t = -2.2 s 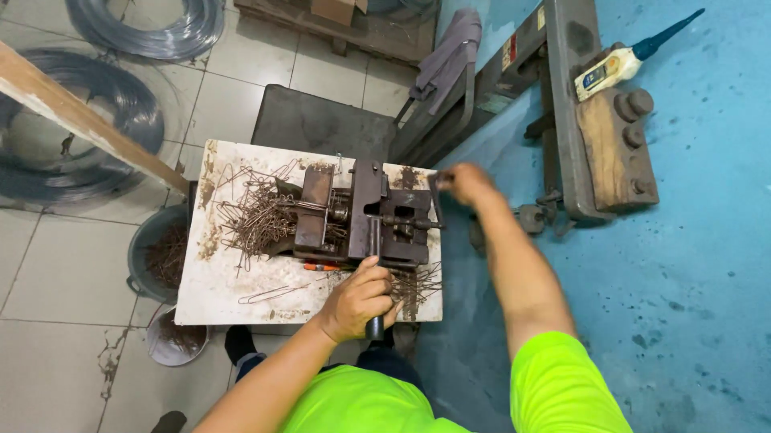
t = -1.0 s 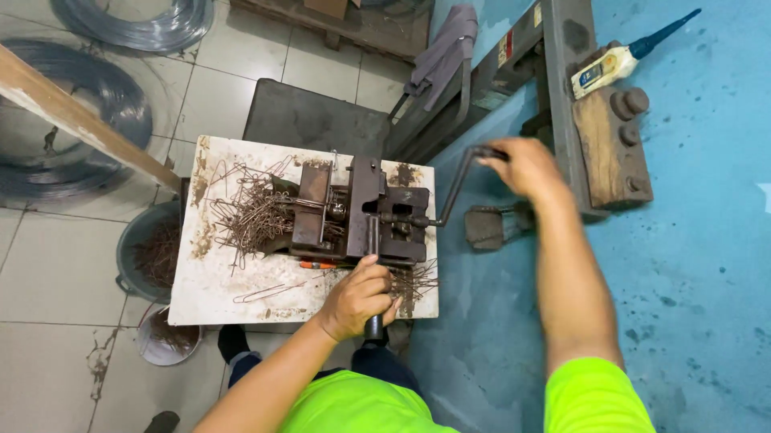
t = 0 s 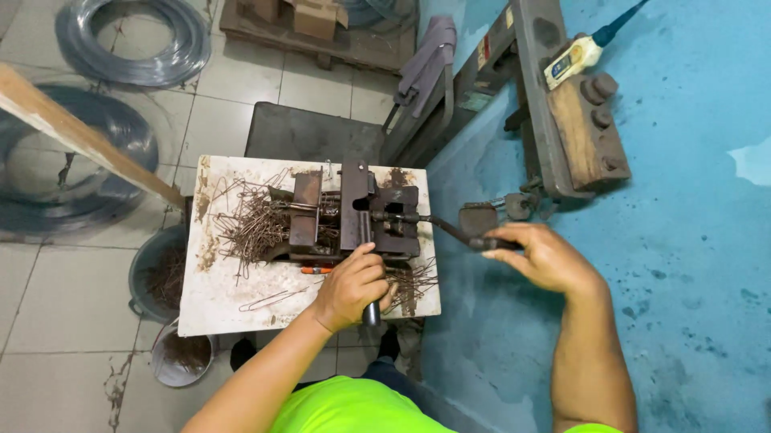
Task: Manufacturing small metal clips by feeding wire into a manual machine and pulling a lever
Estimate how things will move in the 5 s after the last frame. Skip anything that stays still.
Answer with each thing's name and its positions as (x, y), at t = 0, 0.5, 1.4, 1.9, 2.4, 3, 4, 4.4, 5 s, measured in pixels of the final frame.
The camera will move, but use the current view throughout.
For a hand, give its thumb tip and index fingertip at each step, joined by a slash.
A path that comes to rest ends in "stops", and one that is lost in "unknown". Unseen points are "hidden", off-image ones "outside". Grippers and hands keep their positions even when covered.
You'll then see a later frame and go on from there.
black metal clamp lever: (367, 247) (365, 119) (353, 78) stops
black metal crank handle: (454, 232) (506, 283) (464, 269) (452, 269) (429, 247) stops
thin hairpin-shaped wire: (275, 300) hidden hidden hidden hidden (273, 299) (330, 267) (320, 219) (333, 215)
left hand: (395, 286)/(381, 289) (395, 100)/(369, 95) (334, 207)/(333, 208) (327, 217)/(328, 216) (263, 284)/(253, 270) (258, 314)/(255, 306) (322, 270)/(317, 260) (298, 223)/(294, 205) (328, 238)/(325, 210)
right hand: (486, 256)/(483, 241) (484, 310)/(486, 300) (463, 308)/(463, 295) (458, 309)/(456, 294) (430, 291)/(430, 267) (392, 316)/(391, 297) (383, 269)/(381, 267) (383, 218)/(383, 214) (357, 220)/(357, 217)

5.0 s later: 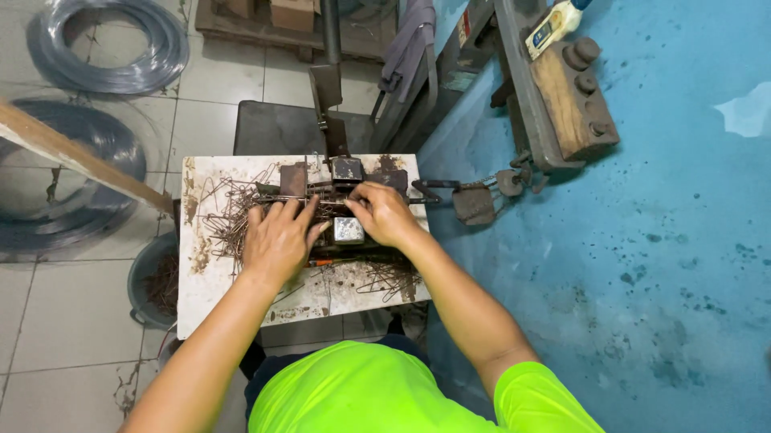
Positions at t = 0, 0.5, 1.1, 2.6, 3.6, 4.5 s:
black metal clamp lever: (333, 60) (333, 60) (333, 60) (363, 192) (364, 240) (363, 243)
black metal crank handle: (425, 191) (425, 191) (423, 220) (479, 201) (432, 156) (418, 208)
left hand: (321, 226)/(316, 198) (313, 220)/(312, 212) (313, 232)/(309, 200) (407, 160)/(375, 173) (390, 271)/(377, 280) (393, 276)/(380, 282)
right hand: (349, 206)/(349, 202) (390, 230)/(389, 218) (421, 223)/(431, 224) (485, 219)/(485, 213) (454, 134)/(456, 116) (418, 228)/(418, 223)

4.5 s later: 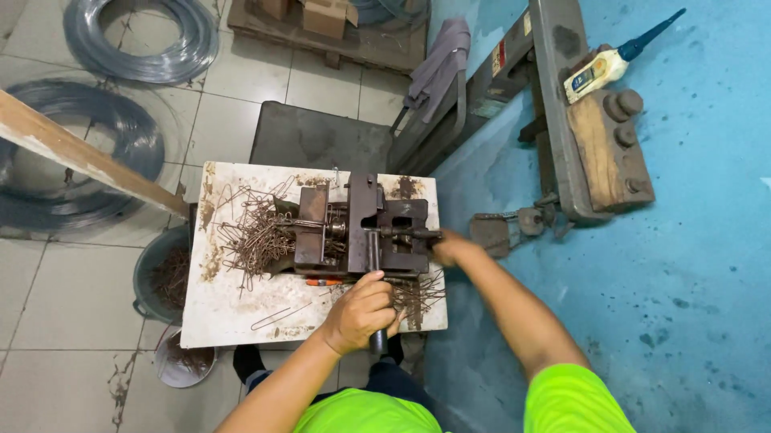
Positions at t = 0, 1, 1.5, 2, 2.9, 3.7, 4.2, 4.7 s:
black metal clamp lever: (375, 272) (374, 270) (374, 269) (373, 128) (367, 86) stops
black metal crank handle: (434, 238) (468, 256) (489, 258) (524, 320) (510, 317) (475, 282) stops
thin hairpin-shaped wire: (277, 316) (277, 316) (277, 316) (277, 316) (277, 316) (285, 313) (344, 275) (350, 227)
left hand: (404, 315)/(389, 319) (402, 310)/(387, 314) (403, 313)/(388, 312) (407, 110)/(378, 103) (334, 217)/(331, 214) (268, 326)/(261, 322) (325, 277)/(316, 271) (317, 252)/(317, 226)
right hand: (430, 255)/(430, 249) (494, 286)/(494, 263) (502, 253)/(495, 234) (500, 319)/(498, 300) (482, 327)/(481, 310) (387, 334)/(384, 314) (394, 283)/(390, 277) (379, 228)/(377, 224)

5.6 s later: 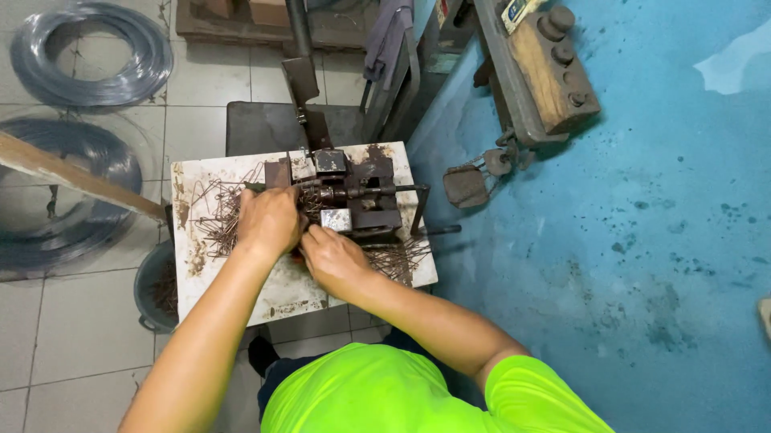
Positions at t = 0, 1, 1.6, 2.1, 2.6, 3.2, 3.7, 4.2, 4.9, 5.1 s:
black metal clamp lever: (305, 54) (305, 54) (305, 54) (314, 59) (346, 228) (348, 233) (348, 233) (348, 232) (350, 229) (350, 221)
black metal crank handle: (419, 209) (403, 155) (414, 211) (461, 227) (403, 169) (398, 144) (400, 150) (407, 187) (405, 202) (422, 210)
left hand: (296, 210)/(298, 207) (300, 226)/(301, 180) (304, 111)/(279, 75) (346, 26)/(331, 16) (378, 260)/(362, 266) (378, 260)/(362, 271) (376, 261)/(367, 268) (376, 259)/(366, 268) (377, 259)/(366, 263) (383, 243)/(363, 259)
right hand: (305, 253)/(307, 249) (408, 199)/(403, 161) (403, 250)/(406, 220) (459, 257)/(443, 245) (402, 167)/(398, 165) (412, 126)/(412, 111) (453, 154)/(454, 140) (462, 232)/(459, 217) (439, 259)/(444, 250) (429, 247)/(469, 255)

